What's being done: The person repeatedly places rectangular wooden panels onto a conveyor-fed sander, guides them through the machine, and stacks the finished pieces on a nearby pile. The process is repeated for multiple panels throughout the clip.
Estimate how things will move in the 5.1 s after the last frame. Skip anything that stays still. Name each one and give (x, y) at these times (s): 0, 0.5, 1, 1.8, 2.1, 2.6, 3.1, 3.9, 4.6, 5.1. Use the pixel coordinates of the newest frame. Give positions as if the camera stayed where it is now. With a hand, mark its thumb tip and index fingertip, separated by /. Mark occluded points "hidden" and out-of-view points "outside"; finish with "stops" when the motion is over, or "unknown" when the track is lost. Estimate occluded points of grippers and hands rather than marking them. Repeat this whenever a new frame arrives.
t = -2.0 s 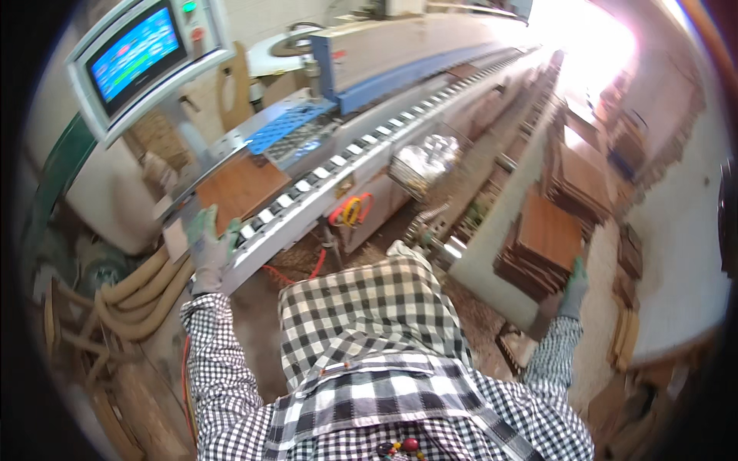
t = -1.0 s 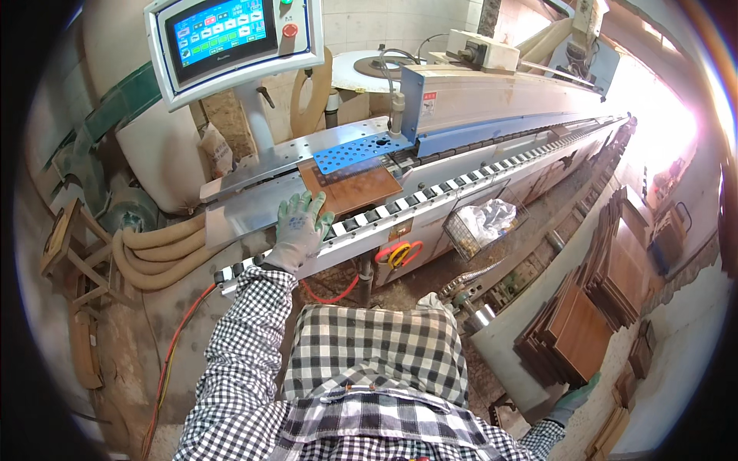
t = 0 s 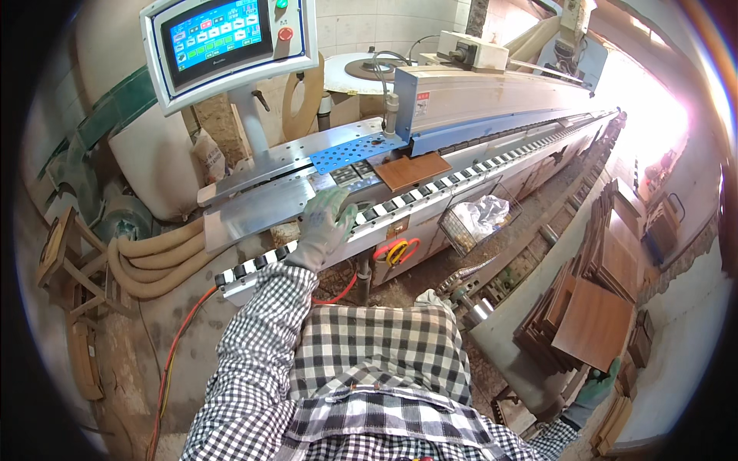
brown wooden panel: (594, 325) (375, 233) (323, 195) (317, 195) (325, 193) (324, 194) (323, 197) (394, 178) (483, 151) (483, 151)
brown wooden panel: hidden (576, 318) (576, 318) (576, 318) (576, 318) (576, 318) (576, 318) (589, 325) (376, 241) (335, 214)
left hand: (353, 209)/(347, 190) (320, 241)/(308, 207) (309, 228)/(308, 210) (300, 226)/(297, 205) (305, 229)/(298, 206) (303, 230)/(293, 208) (295, 231)/(291, 210) (370, 202)/(362, 181) (344, 300)/(334, 260) (324, 258)/(310, 226)
right hand: (605, 364)/(607, 355) (434, 245)/(421, 240) (495, 274)/(498, 258) (594, 357)/(590, 350) (598, 360)/(593, 357) (594, 358)/(596, 358) (595, 360)/(591, 354) (607, 360)/(603, 353) (427, 257)/(420, 249) (431, 248)/(414, 240)

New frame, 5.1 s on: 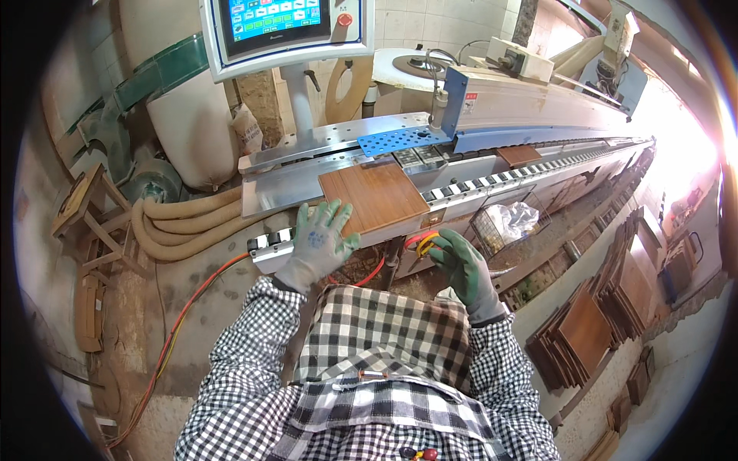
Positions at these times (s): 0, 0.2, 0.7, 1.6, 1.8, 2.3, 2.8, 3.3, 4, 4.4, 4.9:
brown wooden panel: (372, 197) (355, 180) (357, 179) (358, 178) (360, 179) (372, 178) (431, 171) (528, 156) stops
brown wooden panel: (586, 332) (586, 332) (586, 332) (586, 332) (586, 332) (586, 332) (601, 339) (485, 257) (382, 205) (356, 176) (354, 178)
left hand: (356, 239)/(346, 206) (341, 213)/(331, 187) (333, 211)/(320, 183) (333, 211)/(322, 184) (328, 211)/(322, 185) (337, 208)/(332, 184) (403, 189)/(393, 168) (400, 237)/(392, 198) (366, 251)/(354, 218) (339, 209)/(326, 183) (335, 209)/(320, 184)
right hand: (461, 242)/(446, 232) (497, 266)/(490, 251) (598, 367)/(597, 368) (596, 382)/(596, 378) (598, 382)/(596, 378) (596, 388)/(595, 382) (607, 388)/(610, 380) (515, 301)/(519, 284) (445, 233)/(432, 223) (565, 306)/(573, 291) (596, 367)/(592, 365)

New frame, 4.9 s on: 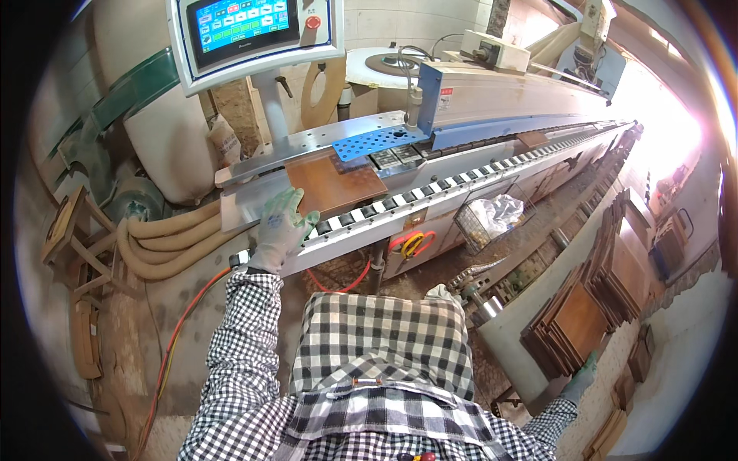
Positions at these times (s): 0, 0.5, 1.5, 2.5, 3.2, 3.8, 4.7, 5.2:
brown wooden panel: (334, 182) (334, 184) (341, 186) (349, 189) (358, 189) (342, 186) (483, 158) (483, 158)
brown wooden panel: (580, 323) (580, 323) (580, 323) (576, 325) (577, 340) (579, 334) (581, 333) (372, 233)
left hand: (316, 216)/(299, 192) (316, 216)/(299, 192) (302, 210)/(291, 188) (302, 209)/(290, 188) (301, 209)/(289, 188) (312, 216)/(299, 193) (402, 186)/(390, 165) (348, 285)/(337, 245)
right hand: (595, 353)/(591, 350) (593, 353)/(589, 353) (578, 366)/(581, 361) (574, 368)/(574, 363) (581, 383)/(580, 377) (591, 375)/(585, 372) (583, 376)/(588, 365) (431, 247)/(419, 239)

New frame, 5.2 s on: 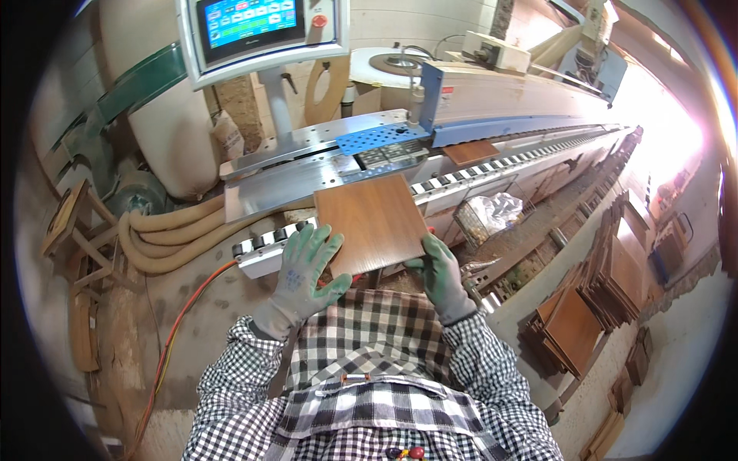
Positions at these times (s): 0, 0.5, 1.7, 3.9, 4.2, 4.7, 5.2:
brown wooden panel: (371, 224) (328, 180) (335, 180) (473, 149) stops
brown wooden panel: (573, 328) (573, 328) (573, 328) (462, 246) (347, 221) (339, 192) (330, 176)
left hand: (347, 276)/(337, 236) (312, 215)/(304, 193) (303, 205)/(293, 185) (380, 235)/(374, 199) (331, 273)/(322, 237) (326, 227)/(315, 201) (316, 211)/(303, 190)
right hand: (430, 241)/(418, 233) (518, 286)/(518, 273) (585, 371)/(578, 367) (500, 293)/(503, 279) (407, 225)/(393, 224) (417, 230)/(397, 226) (448, 315)/(454, 307)

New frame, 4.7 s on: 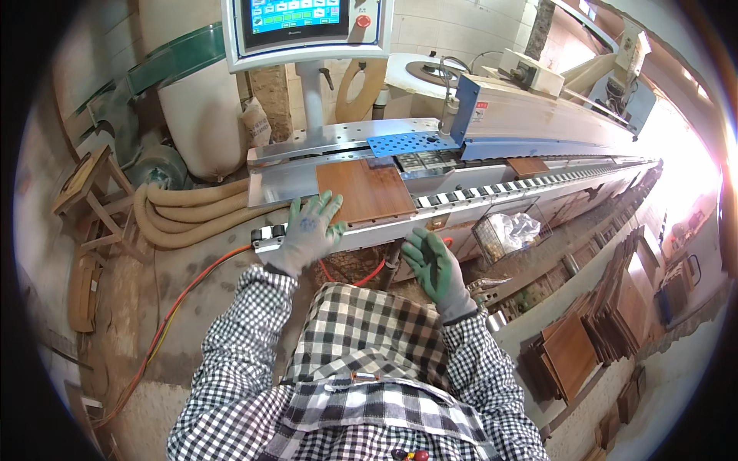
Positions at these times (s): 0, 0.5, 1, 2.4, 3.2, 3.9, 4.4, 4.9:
brown wooden panel: (364, 192) (356, 176) (355, 178) (397, 174) (595, 197) stops
stack of brown wooden panels: (567, 356) (567, 356) (567, 356) (567, 356) (567, 356) (564, 355) (553, 367) (536, 386)
left hand: (345, 225)/(338, 198) (337, 209)/(327, 186) (318, 206)/(314, 184) (358, 200)/(354, 180) (532, 323)/(533, 289) (553, 351)/(536, 342) (539, 356)/(527, 351) (521, 373)/(517, 359)
right hand: (435, 238)/(415, 233) (453, 327)/(460, 319) (467, 314)/(476, 309) (443, 338)/(462, 326) (584, 401)/(581, 396) (574, 385)/(567, 381) (570, 398)/(559, 391) (548, 419)/(541, 408)

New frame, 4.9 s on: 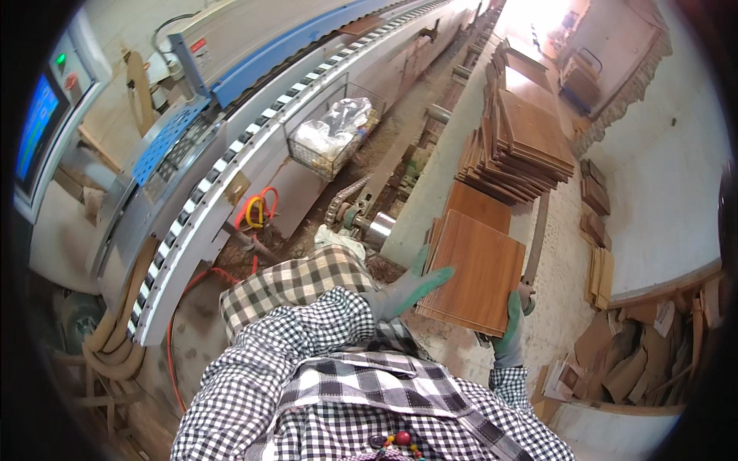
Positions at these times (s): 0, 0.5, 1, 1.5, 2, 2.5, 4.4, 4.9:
stack of brown wooden panels: (473, 273) (267, 301) (232, 350) (234, 353) (235, 340) (245, 332) (233, 341) (235, 328)
brown wooden panel: hidden hidden hidden (139, 378) (87, 265) (51, 295) (99, 155) (99, 155)
brown wooden panel: hidden hidden hidden hidden hidden hidden (256, 313) (176, 210)
left hand: (443, 272)/(435, 252) (231, 332)/(240, 308) (204, 374)/(220, 349) (207, 364)/(222, 343) (207, 359)/(222, 340) (218, 355)/(227, 339) (227, 361)/(223, 343) (222, 357)/(223, 342)
right hand: (514, 294)/(500, 283) (328, 288)/(316, 264) (278, 331)/(269, 316) (275, 262)/(267, 250) (205, 163)/(204, 155) (155, 253)/(148, 238) (313, 304)/(302, 295) (217, 187)/(212, 185)

